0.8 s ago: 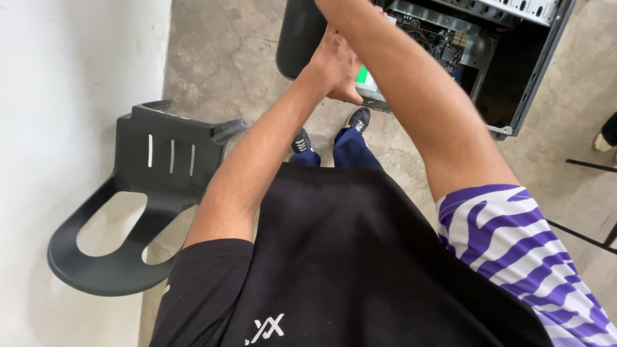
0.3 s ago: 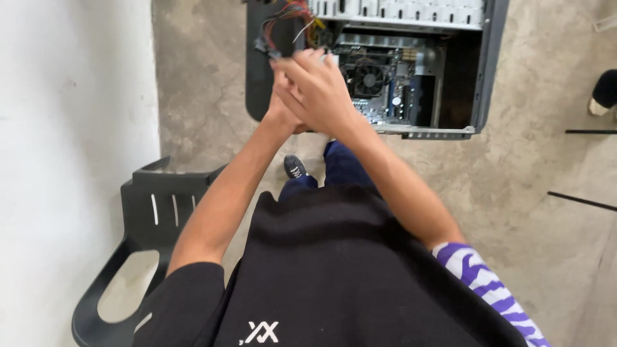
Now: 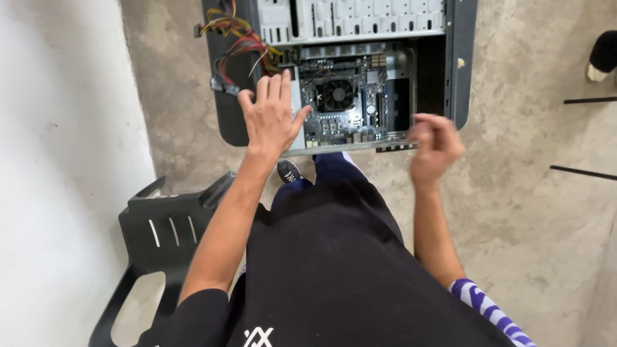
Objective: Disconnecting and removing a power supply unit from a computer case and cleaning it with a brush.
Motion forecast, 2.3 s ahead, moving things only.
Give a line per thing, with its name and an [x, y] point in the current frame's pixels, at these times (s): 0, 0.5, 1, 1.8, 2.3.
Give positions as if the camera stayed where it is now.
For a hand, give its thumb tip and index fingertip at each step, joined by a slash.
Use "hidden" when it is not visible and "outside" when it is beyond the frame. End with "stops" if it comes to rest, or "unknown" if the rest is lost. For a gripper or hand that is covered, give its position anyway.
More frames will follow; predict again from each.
orange-handled screwdriver: hidden [446, 10] [450, 13] [448, 208] [460, 176]
left hand: [310, 106]/[287, 72] [304, 95]/[289, 77] [311, 80]/[303, 59] outside outside
right hand: [421, 118]/[415, 113] [439, 89]/[449, 81] [440, 44]/[442, 43] [440, 220]/[442, 221] [443, 196]/[449, 194]

